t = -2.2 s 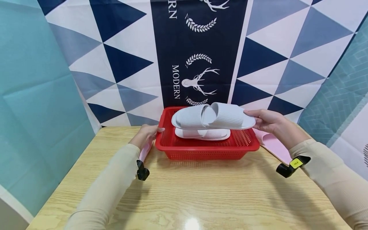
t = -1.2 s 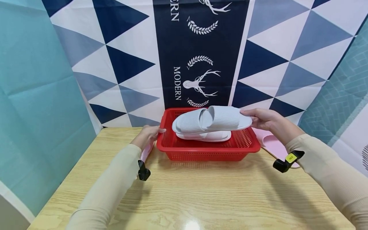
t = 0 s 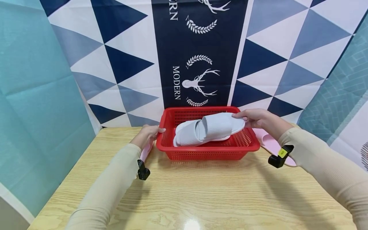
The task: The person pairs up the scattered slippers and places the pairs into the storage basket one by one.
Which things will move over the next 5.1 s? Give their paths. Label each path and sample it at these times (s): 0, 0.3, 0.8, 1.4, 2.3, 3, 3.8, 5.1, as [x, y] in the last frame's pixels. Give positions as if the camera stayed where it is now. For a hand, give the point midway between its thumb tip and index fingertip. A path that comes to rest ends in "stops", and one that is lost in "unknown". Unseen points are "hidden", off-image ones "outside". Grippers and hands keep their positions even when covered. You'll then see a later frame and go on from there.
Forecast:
nested pair of light gray slippers: [209, 129] [208, 130] [207, 132] [208, 134] [207, 136] stops
left hand: [168, 130] [169, 131] [169, 131] [168, 130] [168, 130] [167, 130] [165, 131] [156, 140]
right hand: [238, 117] [236, 116] [234, 116] [233, 121] [235, 127] [236, 130] [243, 123] [264, 133]

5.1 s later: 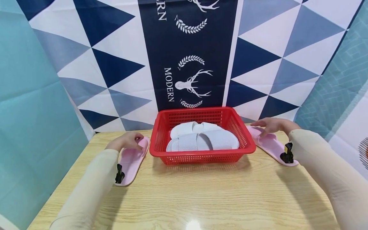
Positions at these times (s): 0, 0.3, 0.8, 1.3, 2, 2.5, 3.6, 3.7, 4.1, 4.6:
pink slipper: [132, 162] [133, 161] [133, 162] [133, 166] [135, 169] [134, 169] [132, 169] [132, 169] [131, 171] [133, 173]
pink slipper: [272, 145] [271, 145] [272, 148] [273, 152] [271, 156] [272, 156] [277, 164] [277, 165] [279, 166] [277, 170]
left hand: [150, 144] [150, 144] [151, 146] [150, 149] [145, 150] [140, 150] [128, 157] [127, 158] [124, 160] [124, 163]
right hand: [261, 133] [260, 134] [260, 136] [262, 139] [264, 138] [269, 139] [282, 146] [283, 147] [288, 150] [293, 159]

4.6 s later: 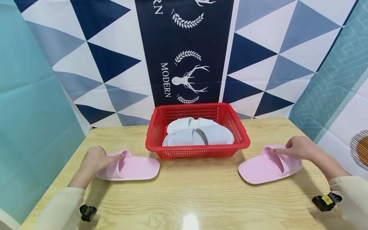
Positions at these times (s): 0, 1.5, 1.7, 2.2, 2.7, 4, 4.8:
pink slipper: [128, 167] [133, 176] [135, 178] [137, 180] [140, 180] [145, 181] [148, 179]
pink slipper: [270, 165] [264, 173] [262, 174] [258, 178] [255, 175] [248, 173] [244, 171]
left hand: [120, 158] [122, 169] [122, 171] [125, 172] [128, 172] [132, 172] [137, 171]
right hand: [287, 155] [287, 165] [286, 166] [280, 169] [278, 167] [271, 165] [267, 163]

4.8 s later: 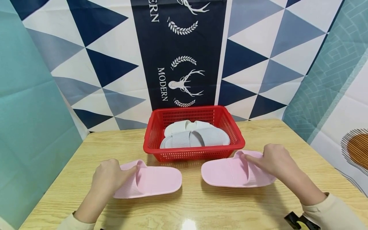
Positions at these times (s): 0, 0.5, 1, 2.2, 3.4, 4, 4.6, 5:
pink slipper: [146, 180] [149, 180] [151, 180] [155, 180] [157, 179] [159, 179] [162, 179] [164, 179]
pink slipper: [239, 171] [236, 171] [235, 171] [230, 172] [227, 173] [223, 174] [221, 175] [220, 175]
left hand: [135, 173] [138, 172] [140, 171] [143, 170] [146, 170] [149, 168] [151, 169] [154, 169]
right hand: [260, 162] [257, 162] [256, 161] [249, 161] [246, 162] [241, 161] [238, 162] [236, 163]

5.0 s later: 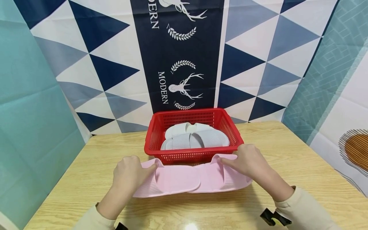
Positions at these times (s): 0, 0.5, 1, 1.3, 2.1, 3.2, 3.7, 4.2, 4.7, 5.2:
pink slipper: [164, 180] [167, 179] [169, 178] [170, 177] [174, 176] [180, 175] [182, 176] [187, 176] stops
pink slipper: [219, 175] [217, 176] [215, 176] [214, 175] [215, 173] [214, 173] [214, 174] [211, 176] [211, 177] [215, 176]
left hand: [155, 169] [157, 169] [158, 168] [160, 167] [164, 166] [173, 166] [174, 166] [179, 165] [181, 166] [175, 169]
right hand: [235, 164] [233, 163] [230, 164] [228, 163] [227, 161] [224, 162] [223, 163] [219, 163] [219, 164] [224, 165]

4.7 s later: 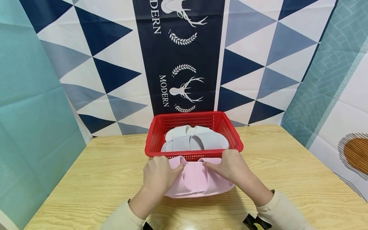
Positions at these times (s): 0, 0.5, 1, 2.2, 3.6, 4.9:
left hand: [181, 167] [175, 170] [161, 174] [170, 178] [174, 179] [169, 179]
right hand: [219, 166] [224, 166] [227, 165] [225, 164] [223, 168] [234, 170]

